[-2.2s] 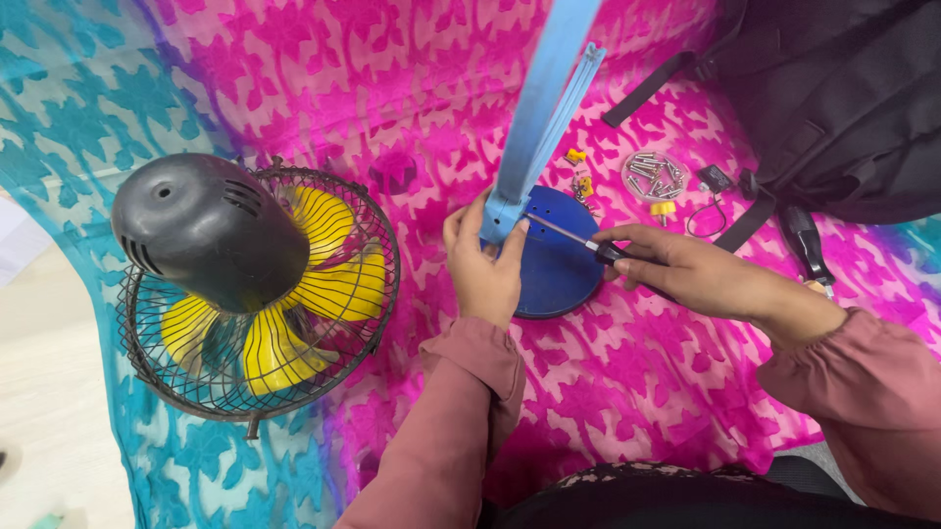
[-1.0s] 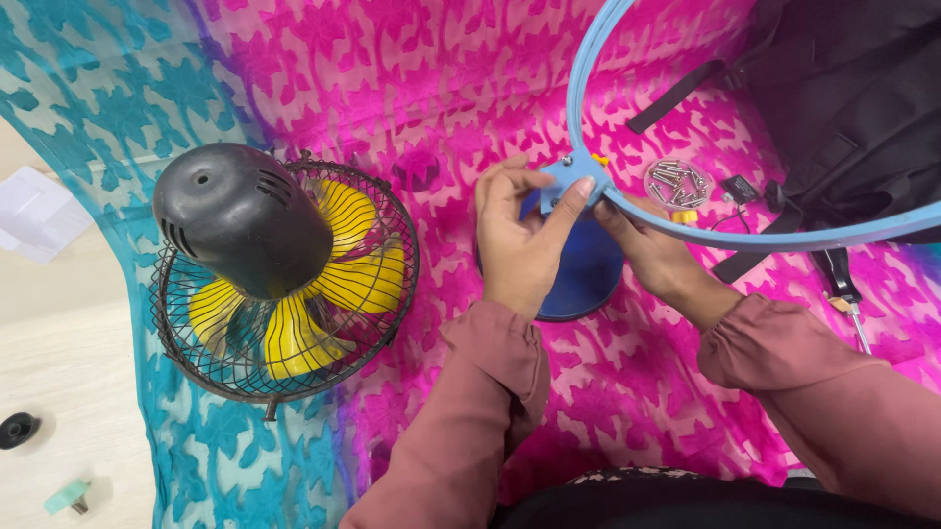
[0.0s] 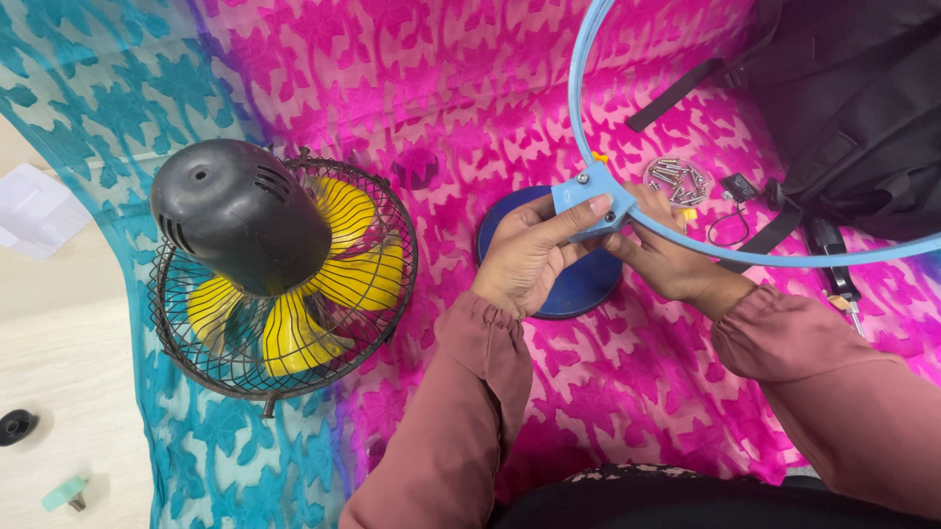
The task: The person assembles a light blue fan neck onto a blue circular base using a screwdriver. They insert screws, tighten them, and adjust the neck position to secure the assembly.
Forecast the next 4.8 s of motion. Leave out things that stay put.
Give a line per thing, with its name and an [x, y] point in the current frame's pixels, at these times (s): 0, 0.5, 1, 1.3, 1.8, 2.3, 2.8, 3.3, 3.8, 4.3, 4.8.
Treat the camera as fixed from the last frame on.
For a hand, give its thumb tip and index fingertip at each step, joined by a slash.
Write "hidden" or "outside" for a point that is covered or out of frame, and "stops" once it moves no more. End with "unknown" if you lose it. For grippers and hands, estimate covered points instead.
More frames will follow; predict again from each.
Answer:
light blue curved fan neck: [594, 200] [584, 196] [576, 205] [562, 214] [544, 198] [543, 195] [550, 199] [557, 202] [562, 192] [549, 196] [585, 178]
left hand: [591, 205]/[599, 194] [582, 203]/[588, 191] [581, 217]/[580, 203] [573, 225]/[558, 220] [569, 199]/[526, 188] [577, 197]/[525, 185] [584, 202]/[528, 186] [589, 208]/[546, 187] [591, 203]/[557, 185] [561, 198]/[554, 192] [595, 183]/[591, 175]
right hand: [608, 242]/[604, 197] [615, 220]/[629, 217] [603, 242]/[623, 224] [611, 248]/[615, 227] [620, 223]/[629, 218] [571, 188]/[570, 170] [581, 193]/[584, 173] [586, 197]/[589, 177] [603, 195]/[602, 180] [627, 213]/[626, 213] [589, 238]/[556, 243]

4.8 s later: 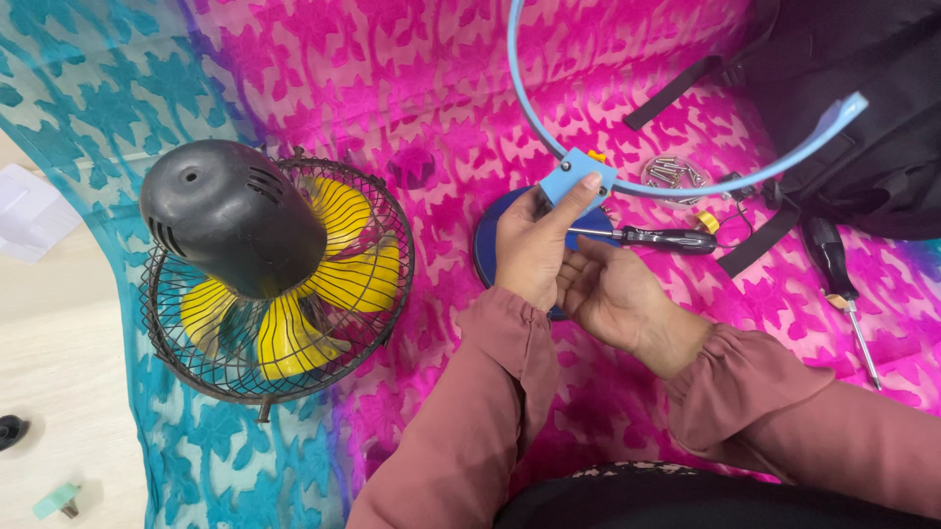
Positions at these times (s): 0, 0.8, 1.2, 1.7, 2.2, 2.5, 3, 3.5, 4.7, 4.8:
light blue curved fan neck: [578, 178] [542, 224] [534, 228] stops
left hand: [588, 183]/[585, 175] [553, 229]/[527, 212] [552, 237]/[529, 216] [547, 237]/[529, 220] stops
right hand: [584, 238]/[550, 244] [556, 286]/[545, 288] [582, 234]/[571, 228] [560, 235]/[560, 213] [542, 232]/[544, 211] [536, 227]/[536, 211] [535, 229]/[539, 204] [533, 232]/[539, 209] [542, 238]/[554, 231] [545, 244]/[556, 232]

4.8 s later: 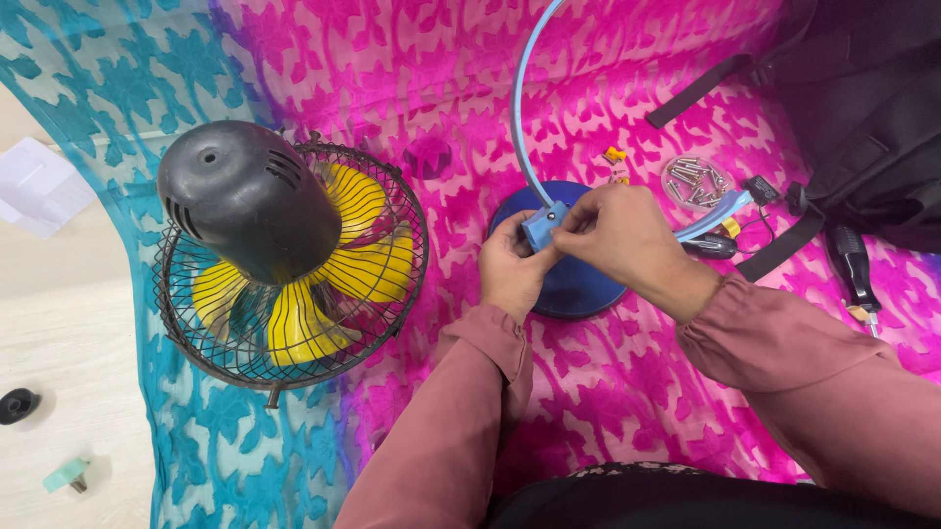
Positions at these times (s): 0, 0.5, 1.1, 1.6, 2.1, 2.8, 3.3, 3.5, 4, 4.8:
small metal nut: hidden hidden hidden hidden hidden [634, 168] [564, 217] stops
right hand: [563, 237]/[574, 226] [577, 219]/[585, 213] [662, 212]/[671, 202] [726, 192]/[732, 184] [709, 188]/[718, 186] [645, 170]/[646, 163] [575, 222]/[576, 209] [572, 222]/[573, 209] [571, 224]/[570, 211] [573, 229]/[569, 202]

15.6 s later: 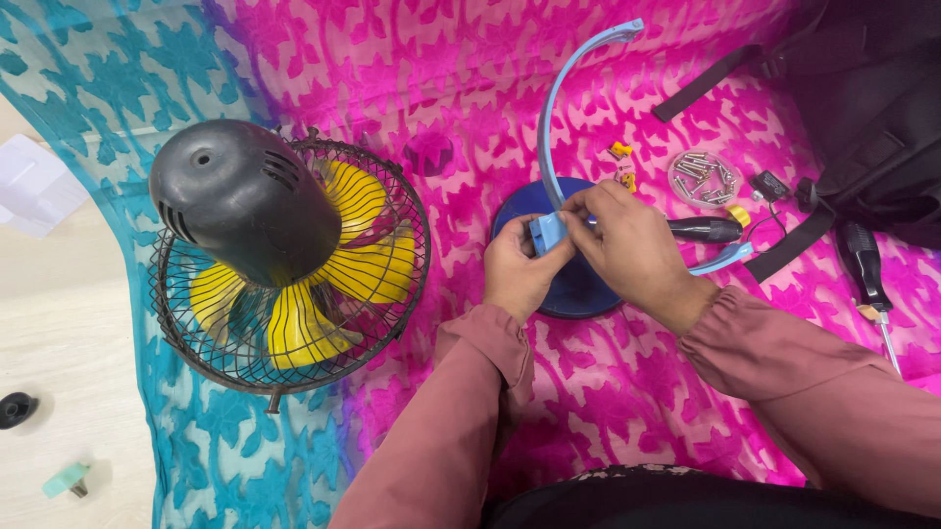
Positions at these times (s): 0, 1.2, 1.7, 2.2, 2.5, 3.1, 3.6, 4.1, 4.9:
right hand: [566, 220]/[572, 206] [564, 219]/[578, 215] [567, 225]/[569, 213] [565, 221]/[580, 212] [568, 222]/[581, 212] [573, 227]/[579, 210] [567, 223]/[582, 213] [565, 224]/[575, 211] [565, 221]/[589, 214]

